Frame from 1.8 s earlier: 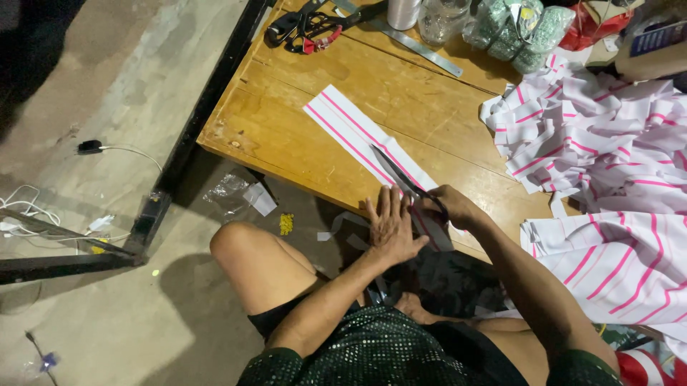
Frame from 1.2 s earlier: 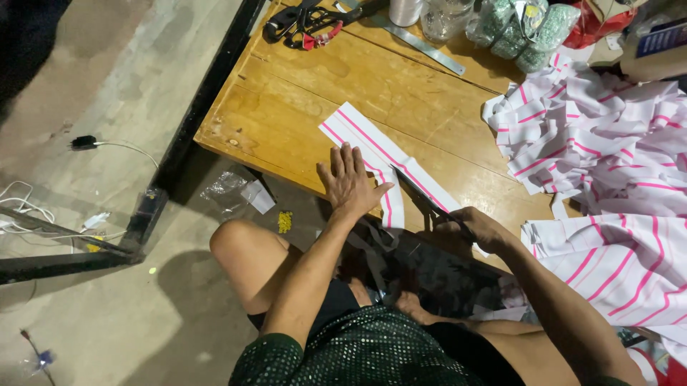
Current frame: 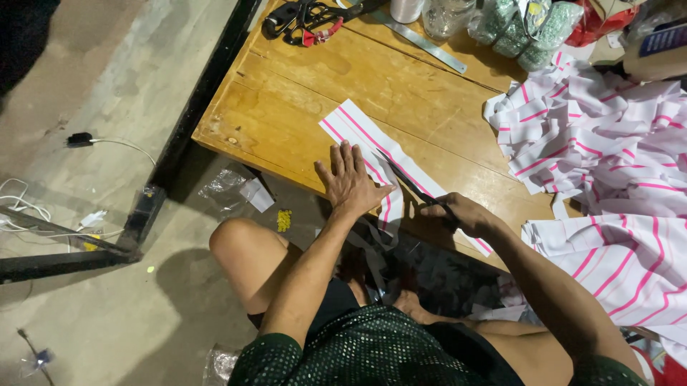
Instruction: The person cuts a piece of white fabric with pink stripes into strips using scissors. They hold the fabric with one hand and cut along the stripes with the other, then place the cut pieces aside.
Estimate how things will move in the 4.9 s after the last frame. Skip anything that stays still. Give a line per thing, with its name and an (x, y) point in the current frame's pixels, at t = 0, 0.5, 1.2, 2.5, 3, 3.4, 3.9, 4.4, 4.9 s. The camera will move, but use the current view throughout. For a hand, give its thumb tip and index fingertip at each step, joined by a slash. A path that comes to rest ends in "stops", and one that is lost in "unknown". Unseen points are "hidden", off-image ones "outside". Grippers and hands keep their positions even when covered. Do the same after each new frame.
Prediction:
black-handled scissors: (421, 193) (418, 190) (404, 175) (394, 169) (392, 168) (386, 162) (379, 153) (375, 150) (371, 144)
narrow pink-striped white fabric strips: (397, 175) (397, 172) (397, 171) (388, 163) (387, 162) (386, 159) (384, 155) (382, 152) (381, 147)
left hand: (394, 188)/(356, 147) (393, 188)/(356, 147) (393, 189)/(357, 146) (365, 157)/(336, 126) stops
right hand: (422, 214)/(436, 222) (419, 213)/(432, 219) (406, 197)/(420, 205) (393, 192)/(409, 199) (390, 191)/(405, 199) (388, 184)/(401, 191) (384, 177)/(397, 185) (380, 172)/(392, 179) (374, 165)/(386, 172)

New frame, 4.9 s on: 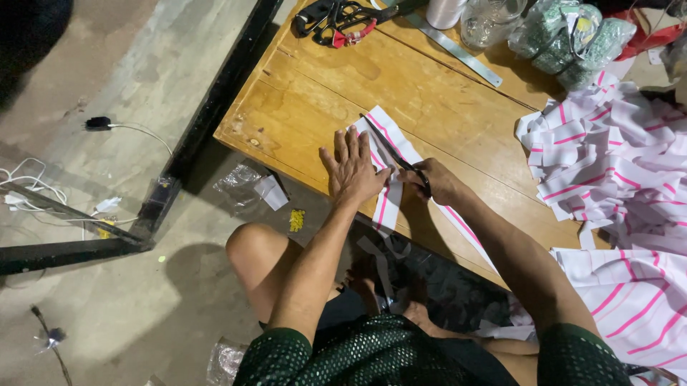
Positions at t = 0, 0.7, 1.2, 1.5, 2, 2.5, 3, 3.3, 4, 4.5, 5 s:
black-handled scissors: (397, 155) (400, 155) (480, 188) (513, 183) (522, 183) (542, 193) (534, 198) (534, 182) (528, 190) (519, 194) (521, 196)
narrow pink-striped white fabric strips: (408, 161) (411, 158) (423, 177) (416, 173) (431, 166) (647, 99) outside (658, 146) hidden hidden hidden
large pink-striped white fabric piece: (633, 300) (633, 300) (633, 300) (633, 300) (633, 300) (633, 300) (633, 300) (633, 300) (633, 300) (633, 300) (652, 289)
left hand: (390, 172)/(365, 134) (392, 170)/(366, 134) (386, 168)/(408, 144) (390, 164)/(400, 160) (430, 130)/(422, 121) outside/(651, 32) outside (634, 125)/(625, 134) (457, 224)/(463, 199) stops
right hand: (398, 177)/(409, 185) (401, 174)/(410, 182) (465, 202)/(477, 216) (515, 215)/(520, 211) (502, 216)/(520, 212) (506, 208)/(524, 214) (497, 203)/(520, 213) (495, 201)/(521, 211) (492, 220)/(513, 219) (495, 221)/(504, 219) (570, 253)/(585, 256)

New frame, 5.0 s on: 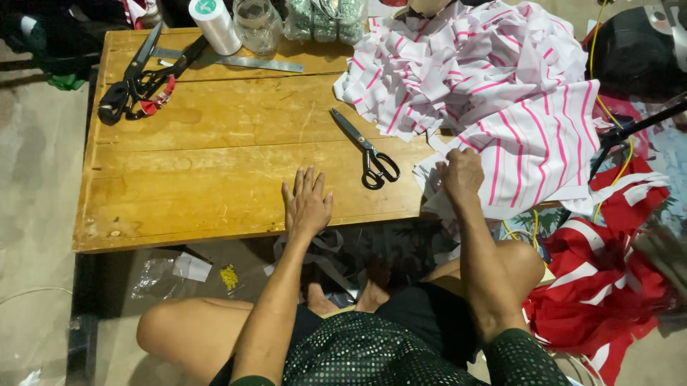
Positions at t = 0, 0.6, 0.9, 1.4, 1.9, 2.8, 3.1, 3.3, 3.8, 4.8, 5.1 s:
large pink-striped white fabric piece: (517, 152) (517, 153) (519, 151) (514, 149) (506, 98) (388, 124) (336, 139) (326, 158) (305, 203) (324, 197) (322, 194)
left hand: (331, 195)/(323, 175) (329, 194)/(322, 175) (329, 193)/(322, 175) (329, 193)/(321, 175) (330, 192)/(323, 175) (249, 92)/(253, 88) (171, 158)/(170, 155) (179, 192)/(177, 189) (251, 182)/(248, 169) (293, 176)/(271, 157) (273, 166)/(270, 161)
right hand: (439, 163)/(449, 159) (442, 160)/(447, 160) (448, 161)/(455, 161) (485, 113)/(482, 113) outside (500, 132)/(472, 130) (473, 119)/(467, 120) (442, 129)/(440, 136) (370, 182)/(370, 176) (381, 188)/(389, 193) (382, 187)/(386, 186)

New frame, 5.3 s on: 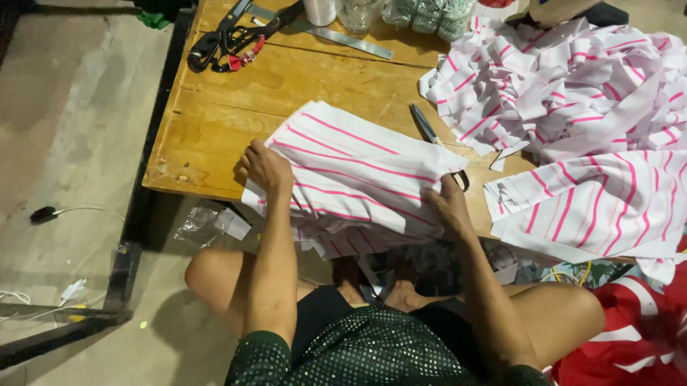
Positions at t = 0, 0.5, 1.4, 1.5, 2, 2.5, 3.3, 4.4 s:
black-handled scissors: (436, 140) (436, 140) (436, 140) (436, 140) (443, 148) (451, 161) (481, 191) (469, 175)
large pink-striped white fabric piece: (352, 180) (338, 167) (308, 167) stops
left hand: (267, 153)/(262, 147) (279, 146)/(259, 132) (276, 149)/(255, 132) (282, 152)/(277, 152) (326, 163)/(292, 144) (364, 182)/(322, 156) stops
right hand: (421, 197)/(428, 181) (430, 185)/(447, 162) (374, 203)/(384, 175) (374, 202)/(383, 173) (446, 182)/(456, 171) (454, 182)/(451, 179) (496, 219)/(512, 222) (481, 208)/(493, 209)

